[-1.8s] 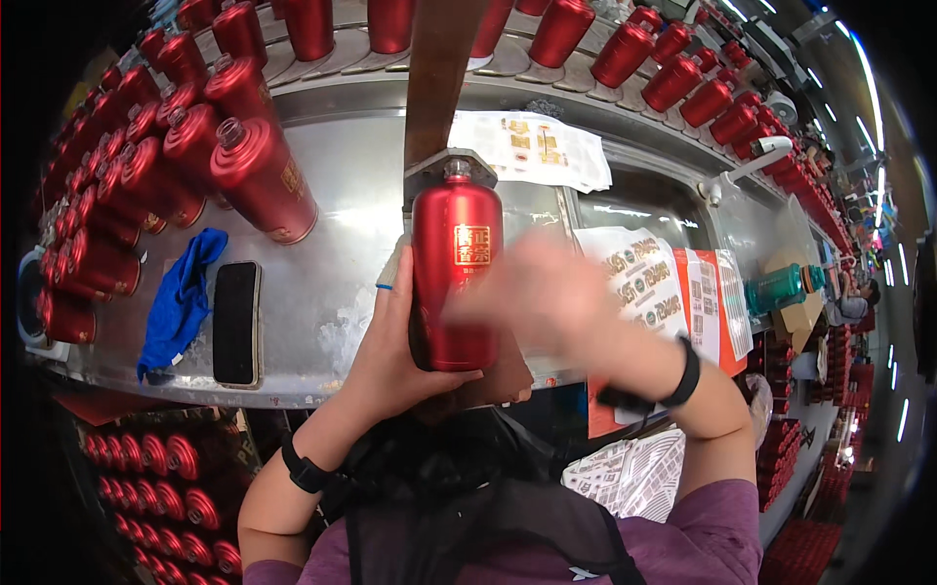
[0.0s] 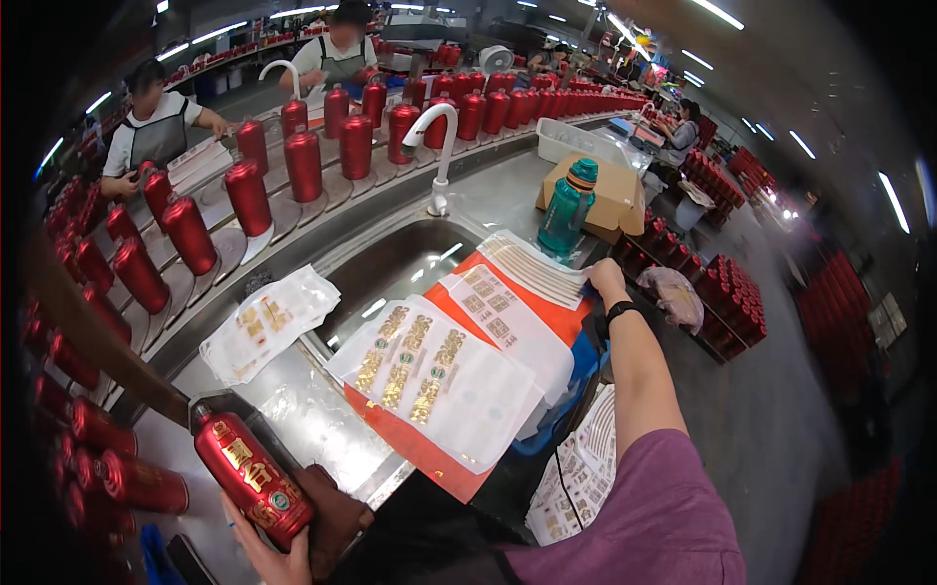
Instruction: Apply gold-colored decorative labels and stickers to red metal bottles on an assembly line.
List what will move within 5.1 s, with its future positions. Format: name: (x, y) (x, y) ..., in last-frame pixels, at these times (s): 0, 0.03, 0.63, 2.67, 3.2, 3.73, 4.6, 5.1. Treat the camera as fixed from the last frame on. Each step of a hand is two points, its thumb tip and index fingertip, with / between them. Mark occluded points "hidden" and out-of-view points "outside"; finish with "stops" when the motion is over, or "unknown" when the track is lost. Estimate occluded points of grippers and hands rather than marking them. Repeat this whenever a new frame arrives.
red metal bottle with gold lettering: (249, 471) (247, 477) (251, 470) (227, 483) (227, 483) (244, 474) stops
thin gold decal strip: hidden hidden hidden (290, 529) (297, 530) (308, 519) stops
left hand: (297, 530)/(226, 494) (295, 533)/(224, 496) (301, 541)/(228, 497) (314, 553)/(302, 543) (289, 546)/(275, 530) (298, 537)/(287, 536) stops
right hand: (583, 272)/(594, 274) (581, 267)/(591, 271) (595, 250)/(595, 253) (315, 534)/(271, 496) (318, 526)/(319, 523) (326, 507)/(333, 503) stops

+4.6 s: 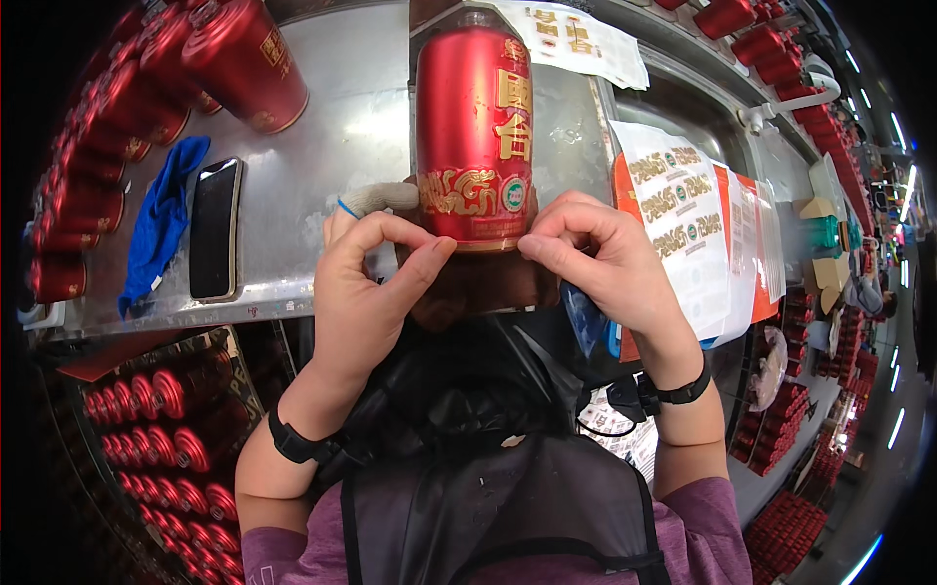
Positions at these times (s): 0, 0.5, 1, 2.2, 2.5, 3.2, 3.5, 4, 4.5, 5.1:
thin gold decal strip: (486, 246) (490, 244) (487, 244) (511, 244) (522, 243) (507, 248) (498, 254) (495, 252) (480, 253) (465, 252)
left hand: (444, 252)/(427, 249) (446, 248)/(428, 246) (439, 241)/(421, 237) (450, 244)/(426, 182) (435, 270)/(436, 217) (431, 307)/(431, 256) (435, 305)/(456, 271) (455, 309)/(486, 281) (458, 247)/(499, 161) (459, 250)/(431, 146)
right hand: (526, 250)/(531, 252) (528, 248)/(531, 251) (526, 246)/(534, 251) (550, 240)/(557, 244) (550, 241)/(556, 242) (542, 244)/(551, 246) (534, 246)/(544, 245) (520, 243)/(527, 247) (514, 250)/(523, 252) (520, 252)/(534, 254)

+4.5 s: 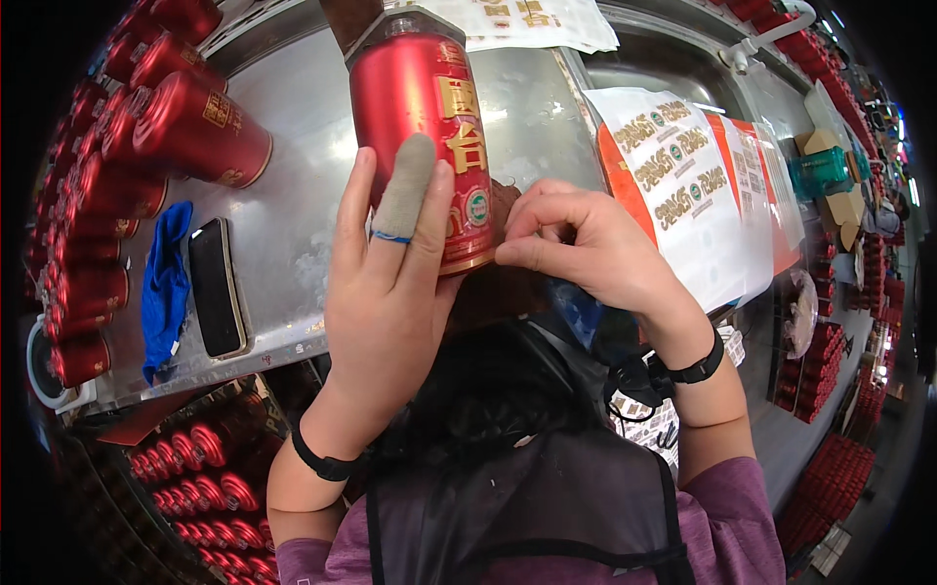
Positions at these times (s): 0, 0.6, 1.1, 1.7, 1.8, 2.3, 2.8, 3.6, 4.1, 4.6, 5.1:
thin gold decal strip: (468, 263) (452, 266) (454, 266) (442, 269) (442, 270) (426, 277) (434, 272) (449, 265) (441, 267) (453, 265) (436, 267)
left hand: (446, 261)/(460, 169) (446, 264)/(386, 171) (443, 268)/(374, 178) (421, 330)/(427, 297) (432, 334)/(445, 305) (435, 316)/(463, 289) (450, 315)/(476, 282) (443, 264)/(381, 162) (438, 267)/(356, 171) (433, 313)/(448, 283) (455, 315)/(480, 283)
right hand: (502, 253)/(514, 252) (508, 256)/(525, 253) (512, 257)/(523, 255) (495, 253)/(509, 247) (493, 254)/(507, 247) (481, 260)/(506, 247) (481, 263)/(506, 249) (518, 258)/(527, 252) (501, 253)/(512, 248) (488, 257)/(501, 250) (486, 258)/(500, 248)

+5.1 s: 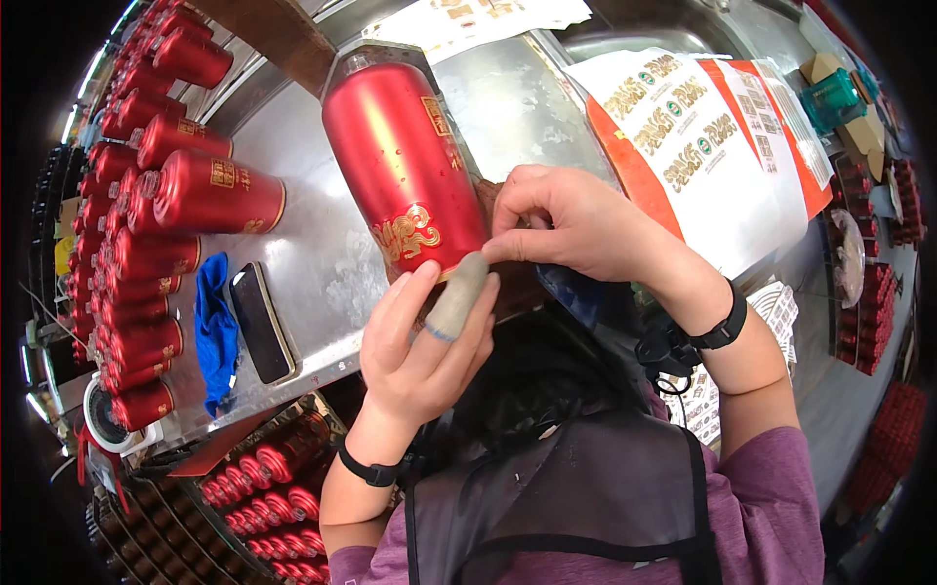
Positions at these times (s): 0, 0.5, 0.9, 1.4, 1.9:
thin gold decal strip: (447, 273) (454, 272) (452, 272) (451, 272) (484, 250)
left hand: (474, 315)/(487, 282) (458, 272)/(398, 197) (456, 275)/(384, 199) (443, 294)/(393, 243) (479, 300)/(484, 263)
right hand: (492, 257)/(506, 245) (512, 252)/(525, 245) (504, 258)/(515, 247) (493, 255)/(508, 246) (493, 254)/(504, 246)

